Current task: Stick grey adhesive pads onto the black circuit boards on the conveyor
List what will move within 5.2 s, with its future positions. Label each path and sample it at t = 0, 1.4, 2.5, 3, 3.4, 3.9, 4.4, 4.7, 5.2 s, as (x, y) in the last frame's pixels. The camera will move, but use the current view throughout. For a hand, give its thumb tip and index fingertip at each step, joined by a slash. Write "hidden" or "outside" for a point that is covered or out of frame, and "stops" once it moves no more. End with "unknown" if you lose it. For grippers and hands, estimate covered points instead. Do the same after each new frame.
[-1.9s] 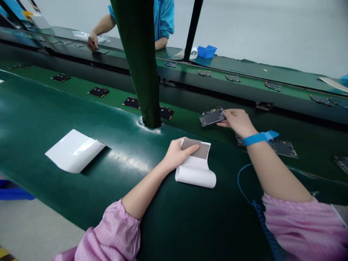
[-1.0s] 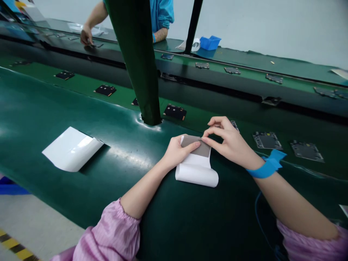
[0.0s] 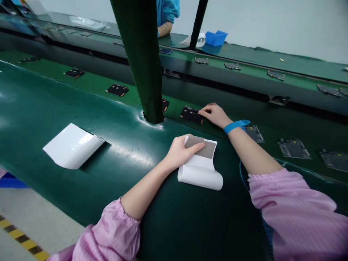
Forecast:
black circuit board: (192, 115) (222, 122) (276, 144) stops
black circuit board: (164, 105) (164, 105) (164, 105) (164, 105) (164, 105) (216, 119) (247, 128) stops
right hand: (198, 112)/(199, 116) (228, 130)/(233, 119) (203, 136)/(205, 139) (205, 113)/(207, 117) (210, 116)/(213, 115) (229, 127)/(232, 118) (213, 125)/(211, 124) (200, 138)/(202, 140) (193, 111)/(196, 114)

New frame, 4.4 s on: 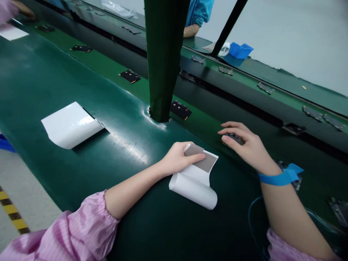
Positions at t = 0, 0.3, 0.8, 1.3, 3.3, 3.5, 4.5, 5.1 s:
right hand: (218, 137)/(217, 136) (202, 148)/(204, 150) (200, 118)/(202, 122) (201, 119)/(203, 124) unknown

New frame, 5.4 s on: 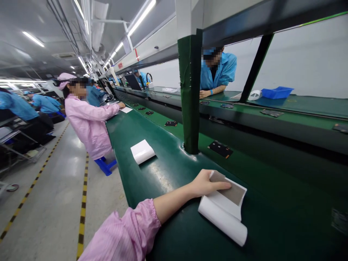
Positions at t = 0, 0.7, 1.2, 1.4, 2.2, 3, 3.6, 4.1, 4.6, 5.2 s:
black circuit board: (221, 149) (221, 149) (221, 149) (221, 149) (221, 149) (276, 175) (266, 168) (275, 169) stops

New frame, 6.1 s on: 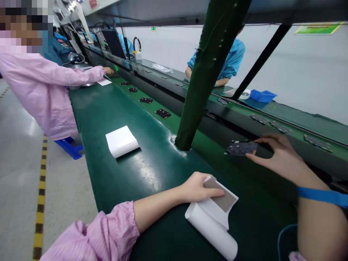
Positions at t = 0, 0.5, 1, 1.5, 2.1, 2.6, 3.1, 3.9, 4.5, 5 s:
white backing sheet with grey adhesive pads: (213, 216) (212, 213) (214, 212) outside (243, 254) outside outside outside (217, 222) (216, 222)
black circuit board: (287, 189) (287, 189) (287, 189) (287, 189) outside outside outside outside hidden hidden
black circuit board: (242, 148) (240, 155) (309, 222) stops
left hand: (226, 195)/(215, 193) (224, 192)/(213, 191) (231, 198)/(214, 194) (263, 242)/(245, 230) (261, 237)/(241, 224) (269, 244)/(246, 229) (266, 245)/(246, 237) (259, 239)/(242, 238) (225, 194)/(219, 198) (225, 194)/(218, 198)
right hand: (244, 153)/(252, 145) (226, 153)/(239, 150) (235, 210)/(229, 196) (259, 240)/(248, 226) outside outside (271, 238)/(261, 230) (264, 231)/(262, 239) (212, 143)/(214, 148) (213, 147)/(215, 151)

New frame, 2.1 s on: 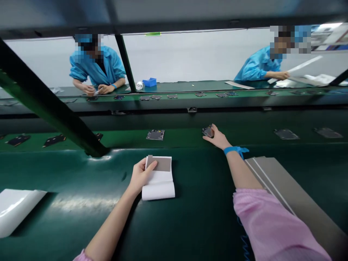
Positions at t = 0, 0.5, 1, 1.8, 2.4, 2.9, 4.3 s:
white backing sheet with grey adhesive pads: (159, 178) (160, 177) (160, 181) (157, 186) (137, 177) (138, 177) (135, 172)
black circuit board: (208, 132) (215, 132) (215, 138) (215, 138) hidden hidden hidden
left hand: (157, 162)/(156, 165) (158, 162)/(156, 165) (159, 163)/(157, 168) (155, 164)/(154, 171) (135, 159)/(136, 164) (136, 158)/(137, 164) (133, 156)/(131, 165)
right hand: (204, 136)/(213, 124) (208, 132)/(218, 126) (158, 158)/(157, 159) (152, 158)/(157, 162) (126, 135)/(132, 137) (132, 136)/(136, 138) (123, 152)/(132, 152)

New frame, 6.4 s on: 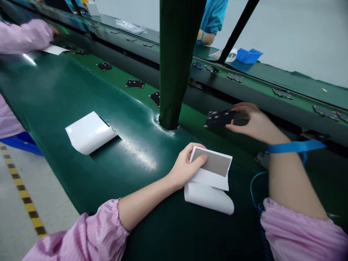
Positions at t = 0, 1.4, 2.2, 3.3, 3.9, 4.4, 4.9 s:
white backing sheet with grey adhesive pads: (210, 178) (200, 178) (202, 176) (201, 175) stops
black circuit board: (220, 120) (315, 190) stops
left hand: (207, 156)/(205, 152) (210, 153)/(197, 156) (203, 148)/(195, 153) (210, 156)/(201, 155) stops
right hand: (225, 125)/(229, 114) (214, 155)/(211, 157) (216, 153)/(215, 155) (227, 153)/(226, 154) (221, 133)/(220, 137) (220, 130)/(220, 134) (227, 134)/(225, 135)

